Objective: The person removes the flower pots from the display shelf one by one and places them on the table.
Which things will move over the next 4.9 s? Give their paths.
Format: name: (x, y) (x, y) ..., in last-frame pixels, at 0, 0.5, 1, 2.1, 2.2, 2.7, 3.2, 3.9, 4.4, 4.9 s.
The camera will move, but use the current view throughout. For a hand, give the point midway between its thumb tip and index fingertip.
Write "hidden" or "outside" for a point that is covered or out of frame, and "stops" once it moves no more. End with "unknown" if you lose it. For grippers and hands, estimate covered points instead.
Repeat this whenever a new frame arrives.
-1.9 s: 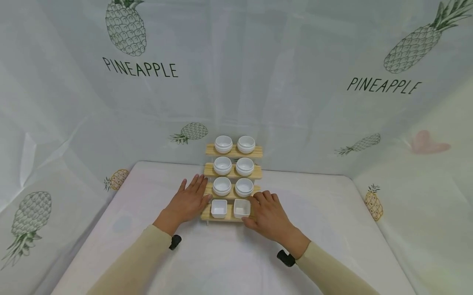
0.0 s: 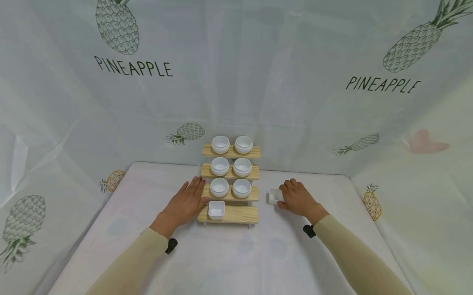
white square flower pot: (217, 210) (217, 210) (217, 210) (216, 210) (216, 210) (215, 214) (234, 213) (285, 207) (295, 200) (293, 197)
right hand: (283, 198) (283, 196) (281, 192) (221, 211) (221, 211) (221, 218) (241, 218) (294, 211) (304, 202) (302, 199)

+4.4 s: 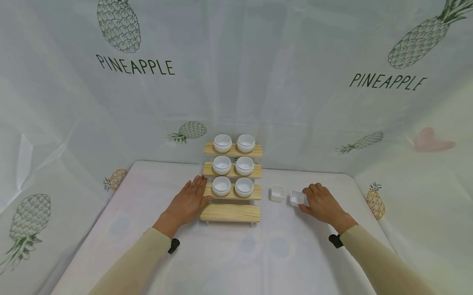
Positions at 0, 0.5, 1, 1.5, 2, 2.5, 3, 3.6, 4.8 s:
white round flower pot: (244, 187) (244, 187) (244, 187) (244, 187) (244, 187) (244, 187) (244, 187) (244, 187) (260, 189)
right hand: (307, 201) (304, 198) (304, 197) (303, 197) (303, 197) (297, 189) (269, 182) (248, 189) (264, 192)

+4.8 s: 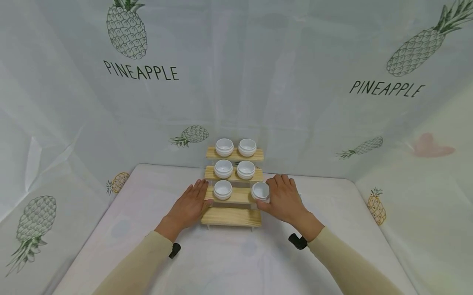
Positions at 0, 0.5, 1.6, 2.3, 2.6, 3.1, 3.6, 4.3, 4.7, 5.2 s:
white round flower pot: (261, 193) (279, 207) (278, 215) stops
right hand: (265, 196) (283, 211) (282, 220) (282, 219) (282, 219) (282, 214) (245, 198) (224, 194) stops

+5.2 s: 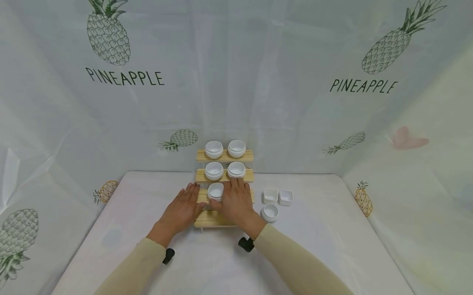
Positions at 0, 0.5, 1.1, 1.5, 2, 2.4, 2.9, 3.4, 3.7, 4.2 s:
white round flower pot: (216, 193) (217, 193) (216, 193) (217, 194) (219, 195) (223, 196) (235, 198) (265, 199) (281, 200) (293, 210)
right hand: (218, 196) (219, 196) (219, 197) (219, 198) (221, 198) (225, 200) (239, 202) (268, 204) (286, 204) (298, 215)

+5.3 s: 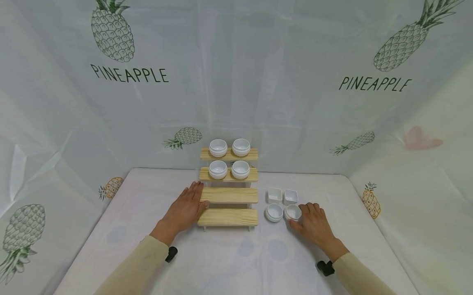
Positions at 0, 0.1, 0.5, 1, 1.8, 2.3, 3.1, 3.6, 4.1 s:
right hand: (298, 218) (298, 218) (298, 218) (298, 218) (298, 218) (299, 218) (249, 173) stops

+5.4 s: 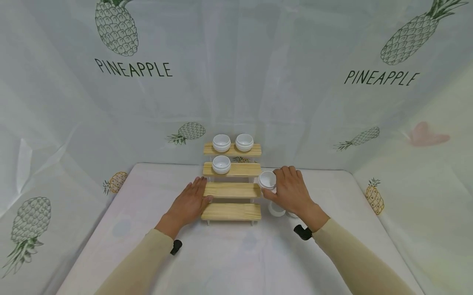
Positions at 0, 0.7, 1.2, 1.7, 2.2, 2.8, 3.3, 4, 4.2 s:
white round flower pot: (268, 181) (276, 219) (277, 227) stops
right hand: (272, 185) (281, 225) (281, 233) stops

